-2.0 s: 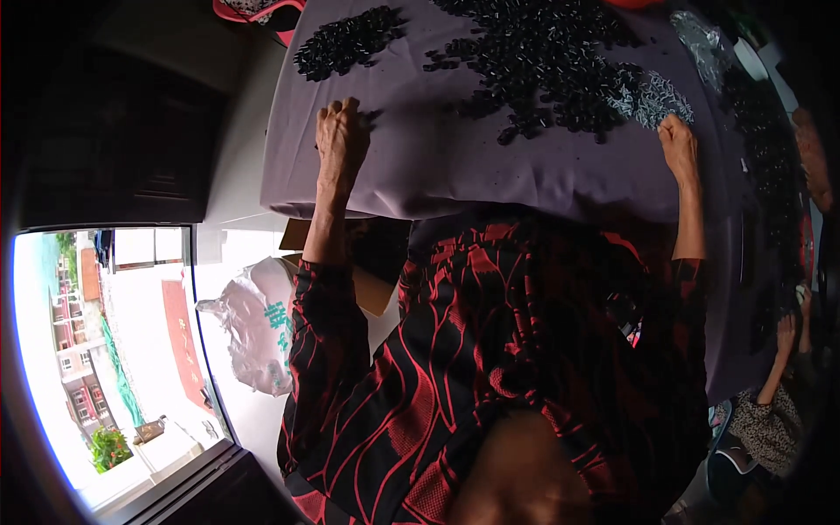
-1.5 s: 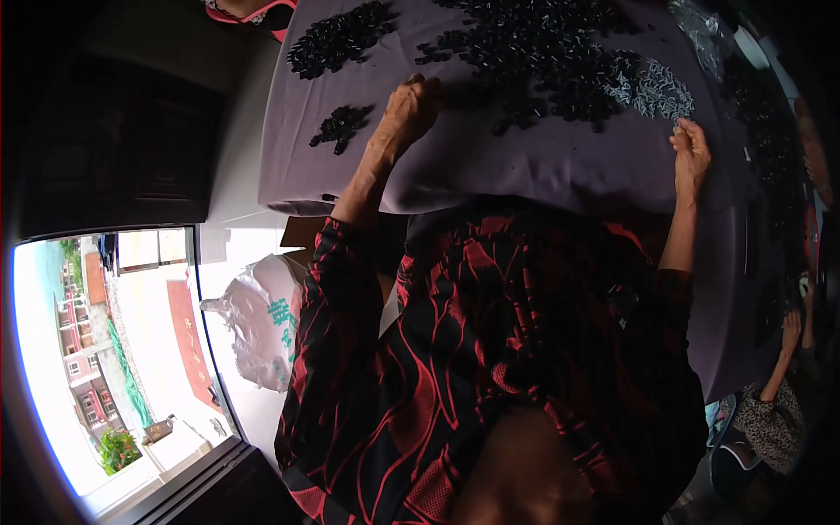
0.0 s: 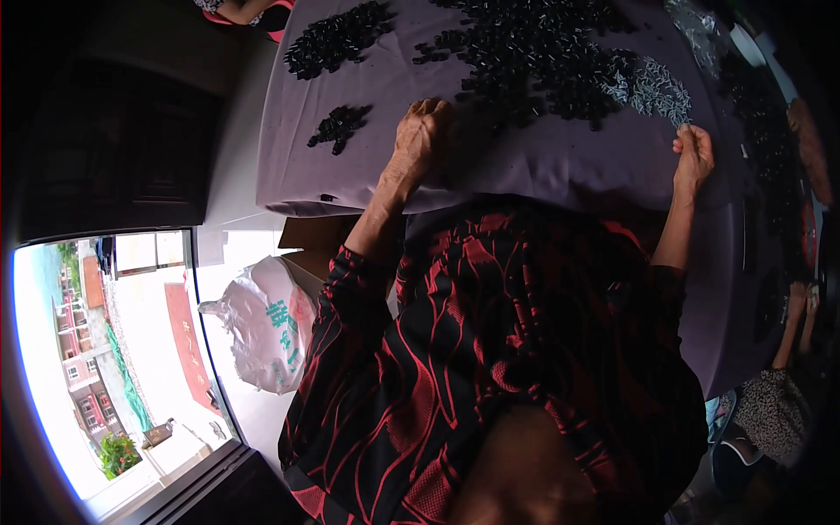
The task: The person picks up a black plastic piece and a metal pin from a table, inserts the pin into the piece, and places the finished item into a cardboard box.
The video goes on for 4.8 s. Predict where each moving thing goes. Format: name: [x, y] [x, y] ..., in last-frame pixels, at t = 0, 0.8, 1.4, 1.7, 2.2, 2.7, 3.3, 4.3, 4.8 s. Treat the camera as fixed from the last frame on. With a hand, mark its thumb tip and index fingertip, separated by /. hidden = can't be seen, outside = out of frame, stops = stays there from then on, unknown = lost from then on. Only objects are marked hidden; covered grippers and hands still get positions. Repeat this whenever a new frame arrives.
small black plastic piece: hidden hidden hidden hidden [498, 144] [490, 164] [416, 157] [450, 154] [457, 155]
small metal pin: hidden [680, 130] [570, 132] [539, 144] [501, 140] [492, 161] [417, 151] [451, 147] hidden
small black plastic piece: hidden hidden hidden hidden [427, 107] [427, 107] [427, 110] [450, 150] [457, 152]
left hand: [455, 130]/[459, 124] [436, 115]/[436, 109] [451, 131]/[466, 117] [467, 136]/[472, 124] [497, 153]/[502, 149] [501, 177]/[497, 178] [411, 173]/[424, 171] [455, 169]/[455, 164] [461, 169]/[462, 164]
right hand: [691, 133]/[693, 133] [696, 136]/[696, 132] [586, 136]/[584, 133] [555, 147]/[554, 144] [522, 147]/[520, 145] [506, 165]/[513, 167] [440, 116]/[444, 112] [467, 159]/[469, 149] [481, 159]/[473, 149]

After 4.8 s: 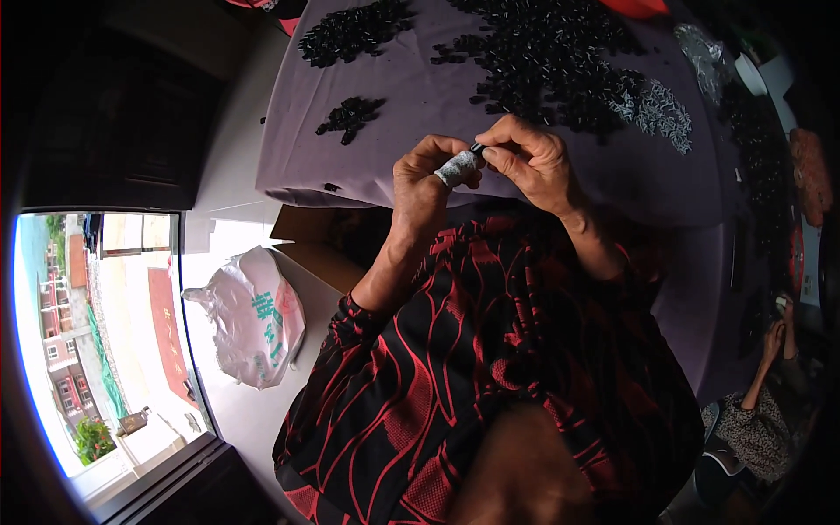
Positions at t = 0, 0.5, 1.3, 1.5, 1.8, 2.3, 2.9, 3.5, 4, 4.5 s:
small black plastic piece: [474, 154] [474, 161] [475, 171] [475, 173] hidden hidden hidden hidden hidden hidden
small black plastic piece: hidden hidden hidden hidden hidden hidden hidden [495, 110] [518, 152] [522, 155]
small metal pin: hidden hidden hidden hidden hidden hidden hidden [580, 128] [523, 146] [534, 148]
left hand: [477, 167]/[478, 163] [481, 195]/[481, 195] [504, 214]/[502, 215] [473, 189]/[471, 189] [398, 132]/[388, 128] [419, 89]/[419, 77] [441, 67]/[436, 65] [492, 117]/[499, 110] [520, 162]/[524, 155] [525, 167]/[529, 162]
right hand: [498, 159]/[491, 149] [473, 201]/[489, 180] [497, 225]/[517, 212] [572, 173]/[584, 167] [679, 140]/[679, 137] [678, 151]/[680, 151] [682, 153]/[684, 151] [609, 139]/[606, 133] [540, 152]/[541, 153] [550, 154]/[551, 154]

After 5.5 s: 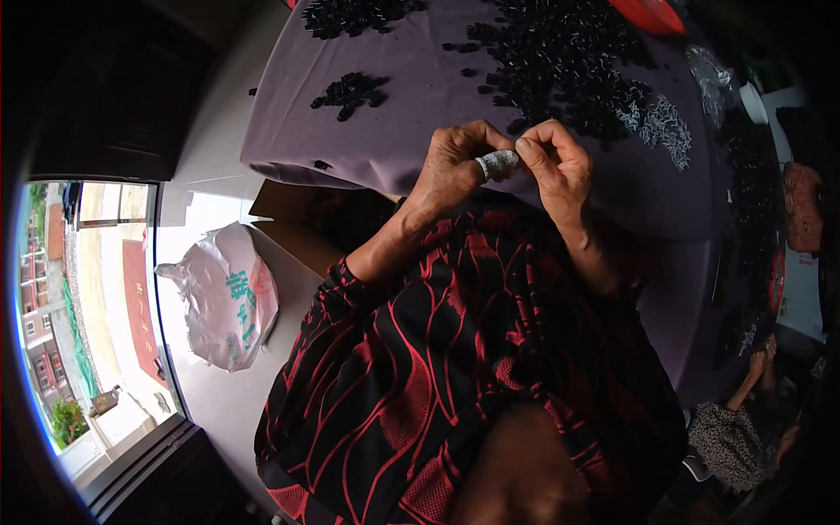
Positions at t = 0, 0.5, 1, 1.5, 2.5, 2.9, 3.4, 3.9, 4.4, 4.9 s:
small black plastic piece: [516, 155] [517, 148] [508, 143] [513, 160] [491, 165] [464, 150] [468, 133] [490, 145] hidden hidden
small metal pin: [518, 143] [530, 145] [534, 158] [519, 156] [495, 160] [468, 143] [473, 126] [491, 137] hidden hidden
small black plastic piece: [469, 72] [469, 72] [469, 72] [469, 72] [469, 72] [476, 91] [487, 123] [495, 137] hidden hidden
left hand: [516, 165]/[518, 164] [521, 160]/[524, 149] [512, 155]/[514, 150] [510, 168]/[517, 165] [498, 177]/[490, 176] [470, 162]/[465, 162] [473, 148]/[468, 149] [493, 163]/[491, 163] [492, 170]/[495, 169] [490, 202]/[490, 202]
right hand: [533, 148]/[537, 157] [546, 153]/[546, 158] [554, 166]/[554, 166] [539, 162]/[540, 165] [516, 173]/[516, 168] [483, 77]/[477, 70] [510, 125]/[507, 116] [510, 150]/[508, 140] [509, 167]/[500, 150] [483, 210]/[501, 195]

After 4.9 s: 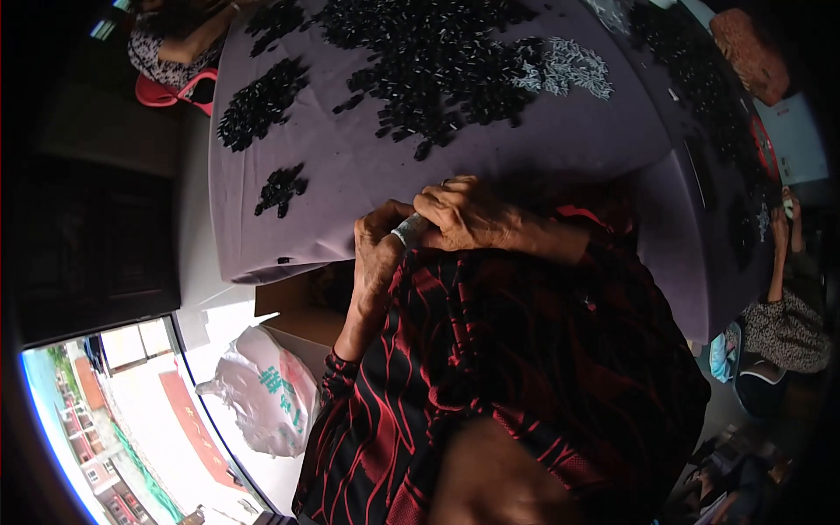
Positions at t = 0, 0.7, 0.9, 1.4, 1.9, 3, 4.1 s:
left hand: [425, 238]/[430, 235] [338, 191]/[329, 197] [293, 184]/[288, 188] [346, 120]/[343, 113] [358, 132]/[360, 121] [371, 110]/[364, 106] [400, 155]/[412, 144]
right hand: [430, 244]/[439, 224] [552, 105]/[561, 107] [572, 95]/[579, 95] [581, 96]/[581, 95] [587, 102]/[589, 102] [589, 94]/[583, 97] [441, 150]/[440, 147]

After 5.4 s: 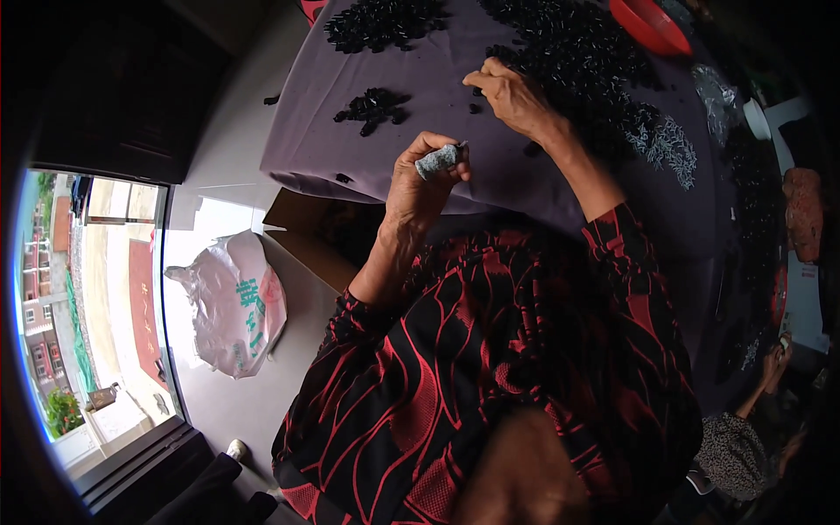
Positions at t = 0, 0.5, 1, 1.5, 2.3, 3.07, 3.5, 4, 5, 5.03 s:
small black plastic piece: [459, 147] [463, 143] [500, 158] [504, 165] hidden hidden [459, 146] hidden hidden hidden
small metal pin: [465, 143] [469, 138] [508, 154] [508, 163] hidden hidden hidden hidden hidden hidden
small black plastic piece: hidden [498, 113] [521, 150] [514, 163] hidden hidden hidden hidden hidden hidden
left hand: [454, 159]/[462, 157] [470, 157]/[469, 152] [501, 170]/[501, 165] [508, 178]/[506, 173] [517, 186]/[520, 180] [517, 223]/[520, 226] [464, 161]/[457, 163] [344, 118]/[336, 120] [455, 84]/[460, 78] [469, 80]/[474, 77]
right hand: [492, 97]/[484, 91] [513, 126]/[515, 117] [534, 166]/[533, 147] [533, 178]/[527, 163] [531, 188]/[527, 172] [517, 226]/[535, 217] [651, 173]/[655, 166] [663, 172]/[668, 173] [677, 173]/[678, 178] [678, 172]/[678, 179]

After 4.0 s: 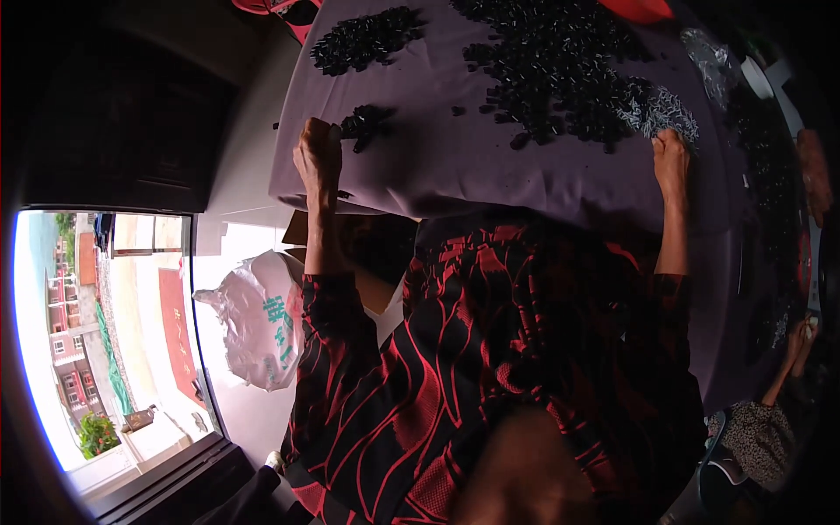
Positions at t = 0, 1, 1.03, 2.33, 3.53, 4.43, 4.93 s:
small black plastic piece: hidden hidden hidden [522, 132] [497, 174] [472, 161] [490, 168]
small metal pin: hidden [669, 134] [669, 135] [576, 132] [499, 173] [477, 155] [495, 166]
small black plastic piece: [458, 110] [458, 110] [458, 110] [458, 110] [458, 110] [487, 143] [501, 163]
left hand: [340, 140]/[333, 143] [439, 91]/[443, 85] [452, 85]/[457, 81] [530, 146]/[528, 140] [501, 190]/[499, 183] [476, 175]/[477, 173] [495, 182]/[494, 180]
right hand: [663, 146]/[668, 147] [676, 145]/[678, 151] [677, 144]/[678, 151] [594, 142]/[592, 138] [513, 174]/[521, 179] [505, 147]/[498, 140] [520, 170]/[513, 159]

